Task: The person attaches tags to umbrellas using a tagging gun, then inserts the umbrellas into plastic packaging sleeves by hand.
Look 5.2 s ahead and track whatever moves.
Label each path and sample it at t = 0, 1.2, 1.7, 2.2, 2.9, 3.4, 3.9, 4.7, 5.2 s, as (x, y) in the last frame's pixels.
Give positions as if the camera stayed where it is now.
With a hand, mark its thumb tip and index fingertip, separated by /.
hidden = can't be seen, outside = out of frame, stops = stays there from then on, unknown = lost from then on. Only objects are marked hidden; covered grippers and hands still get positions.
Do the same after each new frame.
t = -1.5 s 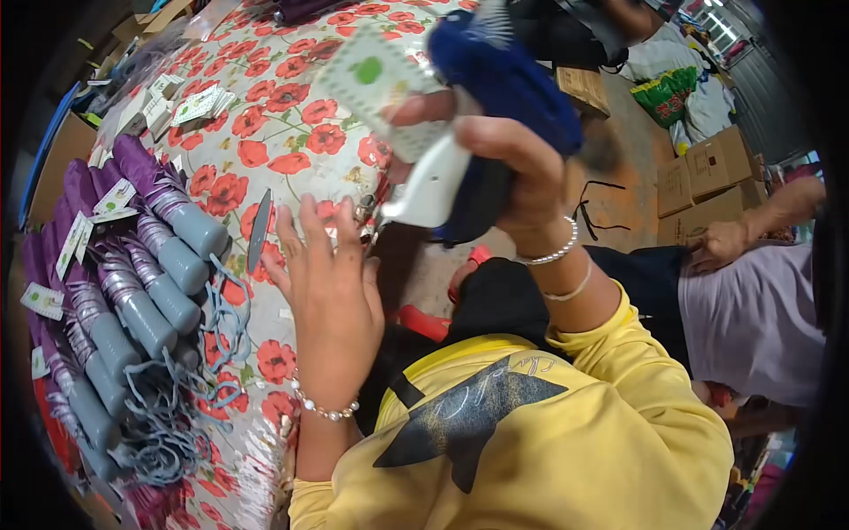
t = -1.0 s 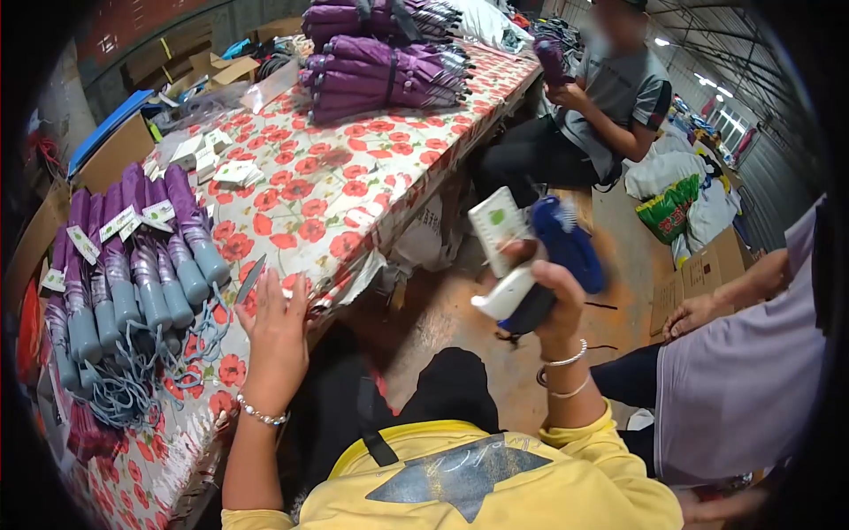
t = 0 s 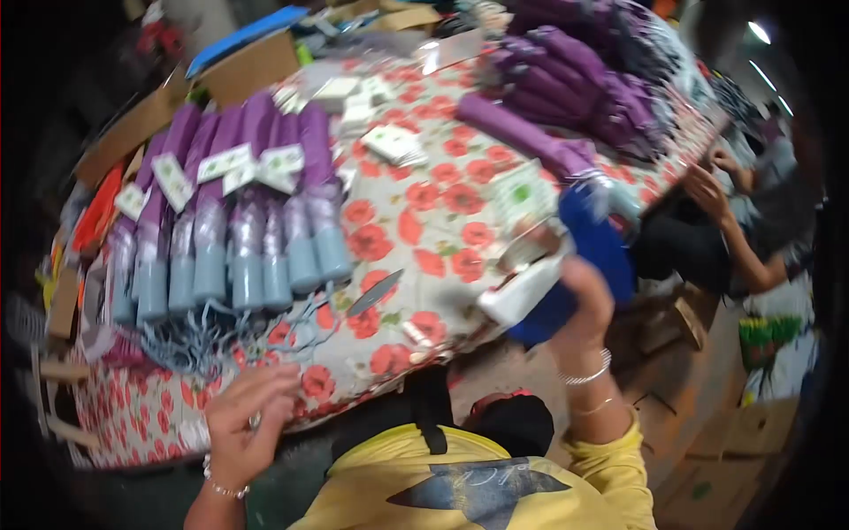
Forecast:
blue tagging gun: (577, 265) (308, 426) (452, 257) (387, 318) (597, 235) (616, 209) (614, 262) (598, 384) (488, 408)
small stack of paper tags: (523, 199) (228, 412) (120, 447) (153, 385) (217, 423) (235, 410) (249, 408) (356, 343) (347, 356)
folded purple umbrella: (547, 150) (547, 150) (547, 150) (547, 150) (547, 150) (547, 150) (557, 188) (440, 276) (440, 276)
left hand: (287, 402)/(291, 384) (199, 432)/(213, 379) (107, 437)/(110, 429) (154, 386)/(159, 357) (220, 433)/(236, 409) (227, 411)/(259, 381) (240, 411)/(281, 380) (390, 349)/(388, 322) (395, 360)/(381, 331)
right hand: (575, 265)/(526, 230) (303, 446)/(281, 401) (455, 232)/(407, 220) (377, 336)/(359, 324) (395, 287)/(365, 265) (623, 209)/(610, 186) (611, 252)/(591, 255) (584, 391)/(556, 351) (459, 428)/(433, 398)

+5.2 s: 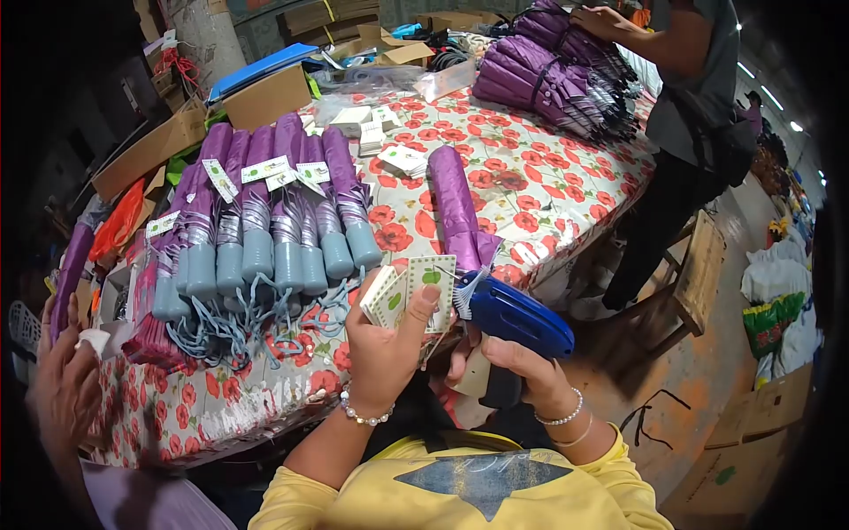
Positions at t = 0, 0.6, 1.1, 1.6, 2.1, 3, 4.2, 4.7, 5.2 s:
blue tagging gun: (511, 329) (562, 338) (580, 334) (579, 332) (566, 328) (511, 327) (502, 323) (570, 364) (565, 359)
small stack of paper tags: (391, 297) (453, 327) (460, 298) (465, 274) (470, 254) (436, 280) (451, 303) (430, 272) (403, 302)
white and green paper tag: (431, 289) (519, 322) (522, 315) (524, 310) (526, 305) (473, 302) (466, 310) (474, 297) (458, 295)
folded purple umbrella: (459, 232) (459, 232) (475, 242) (466, 263) (441, 261) (478, 260) (471, 270) (462, 266) (438, 274)
left hand: (433, 292)/(417, 278) (486, 329)/(483, 310) (495, 245)/(467, 199) (474, 280)/(459, 244) (458, 270)/(446, 258) (454, 274)/(446, 269) (457, 291)/(460, 280) (445, 270)/(437, 263) (416, 328)/(410, 258)
right hand: (489, 347)/(464, 329) (568, 346)/(514, 353) (583, 330)/(535, 347) (584, 329)/(542, 338) (568, 326)/(532, 319) (487, 343)/(478, 344) (480, 340)/(475, 346) (559, 382)/(532, 374) (555, 369)/(533, 344)

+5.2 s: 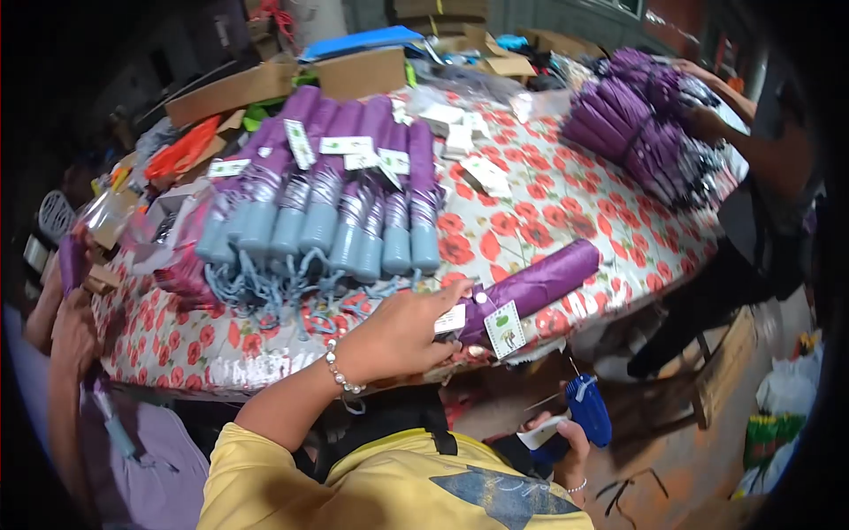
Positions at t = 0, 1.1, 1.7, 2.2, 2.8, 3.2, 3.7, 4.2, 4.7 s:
blue tagging gun: (578, 417) (565, 407) (560, 416) (561, 424) (539, 410) (537, 407) (554, 393) (557, 379) (545, 294)
small stack of paper tags: (450, 319) (216, 169) (470, 357) (434, 348) (475, 366) (489, 369) (501, 343) (454, 318) (395, 279)
white and green paper tag: (504, 329) hidden (253, 146) stops
folded purple umbrella: (491, 302) (243, 167) stops
left hand: (454, 348)/(470, 279) (230, 170)/(227, 162) (470, 356)/(498, 356) (432, 364)/(456, 347) (479, 359)/(511, 344) (488, 378)/(517, 347) (503, 351)/(529, 345) (465, 317)/(481, 318) (407, 286)/(427, 290)
right hand: (566, 424)/(554, 393) (550, 417)/(550, 376) (539, 429)/(539, 374) (577, 436)/(526, 387) (548, 435)/(508, 355) (537, 418)/(506, 390) (548, 403)/(522, 369) (555, 392)/(520, 365) (517, 320)/(499, 276)

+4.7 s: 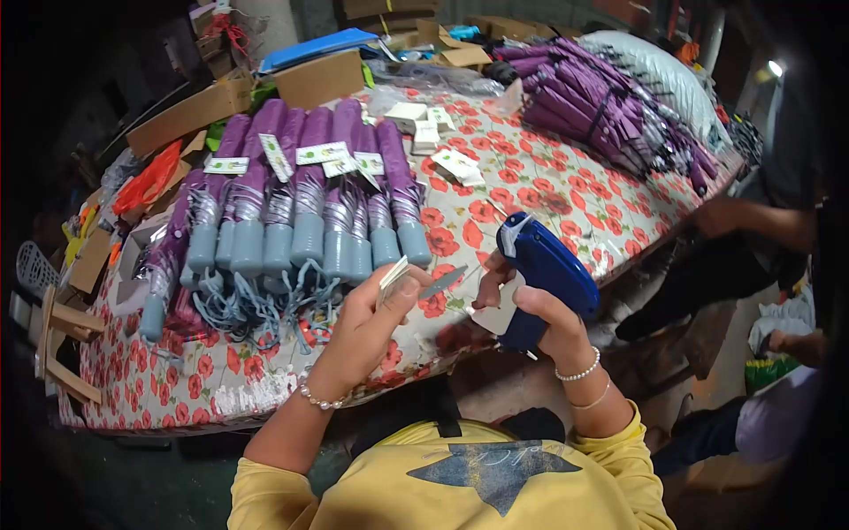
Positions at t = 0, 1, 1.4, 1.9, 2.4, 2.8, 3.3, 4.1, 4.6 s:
blue tagging gun: (541, 272) (570, 319) (484, 352) (493, 308) (513, 318) (524, 324) (558, 319) (494, 138) (480, 144)
small stack of paper tags: (395, 278) (506, 281) (404, 328) (317, 313) (382, 303) (392, 312) (430, 311) (522, 222) (485, 205)
left hand: (410, 283)/(426, 285) (409, 349)/(423, 325) (405, 382)/(416, 313) (331, 299)/(352, 310) (410, 312)/(421, 334) (417, 325)/(432, 326) (454, 319)/(470, 316) (507, 240)/(500, 205) (494, 216)/(469, 191)
right hand: (520, 299)/(495, 261) (564, 327)/(529, 288) (482, 379)/(438, 327) (483, 324)/(440, 301) (495, 324)/(468, 329) (507, 339)/(478, 315) (549, 316)/(516, 300) (494, 159)/(504, 128) (485, 160)/(490, 132)

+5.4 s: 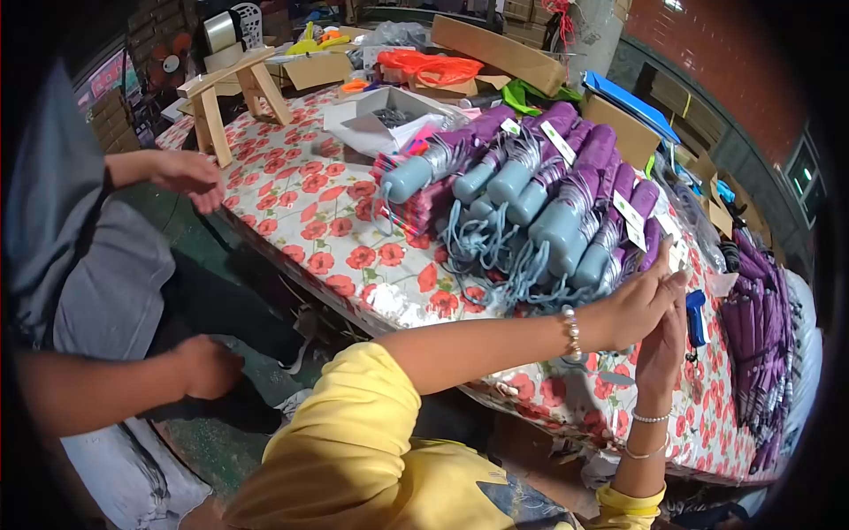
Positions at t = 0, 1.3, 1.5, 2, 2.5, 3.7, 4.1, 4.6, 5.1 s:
folded purple umbrella: (448, 152) (443, 133) (566, 179) (523, 291) (493, 282) (503, 251) (519, 263) (553, 318) (627, 391)
left hand: (686, 281)/(664, 240) (423, 211)/(383, 138) (513, 325)/(486, 218) (510, 266)/(521, 200) (487, 234)/(495, 213) (516, 230)/(525, 213) (519, 249)/(537, 237) (563, 277)/(584, 284) (544, 310)/(558, 257)
right hand: (673, 302)/(665, 272) (694, 320)/(702, 307) (633, 341)/(599, 293) (524, 392)/(523, 345) (550, 342)/(546, 296) (526, 319)/(559, 254) (539, 357)/(564, 276) (537, 397)/(577, 317) (618, 421)/(647, 373)

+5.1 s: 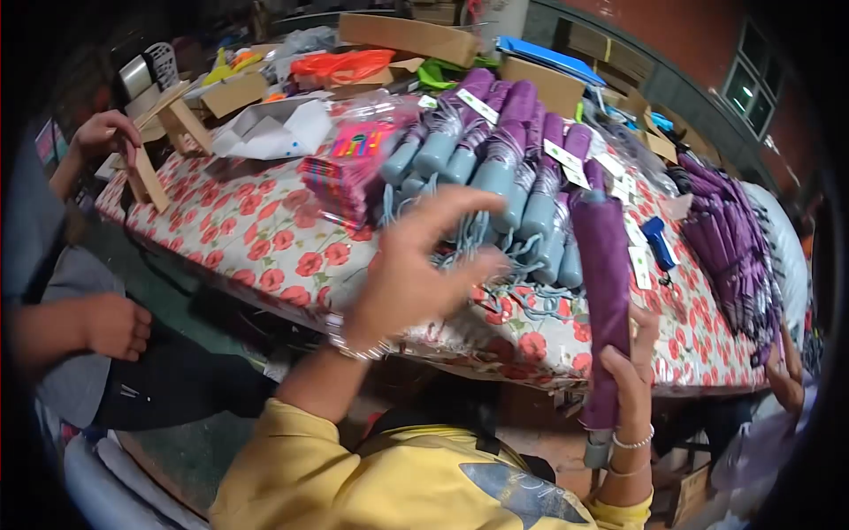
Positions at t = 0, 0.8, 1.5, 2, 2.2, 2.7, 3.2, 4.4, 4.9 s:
folded purple umbrella: (606, 325) (585, 315) (604, 331) (711, 414) (663, 436) (637, 432) (657, 427) (646, 437) (648, 435)
clear and pink plastic sleeve: (358, 140) (374, 140) (488, 209) (753, 193) (692, 294) (658, 351) (656, 151) (658, 270) (659, 258)
left hand: (494, 262)/(494, 207) (373, 146)/(356, 152) (522, 158)/(518, 155) (738, 180)/(744, 158) (616, 328)/(621, 318) (609, 355)/(616, 350) (661, 115)/(663, 117) (653, 251)/(652, 248) (656, 227)/(655, 230)
right hand: (606, 356)/(622, 302) (589, 350)/(599, 305) (608, 365)/(621, 318) (699, 439)/(717, 413) (659, 453)/(674, 431) (633, 443)/(647, 423) (652, 442)/(662, 419) (669, 442)/(652, 423) (660, 442)/(653, 429)

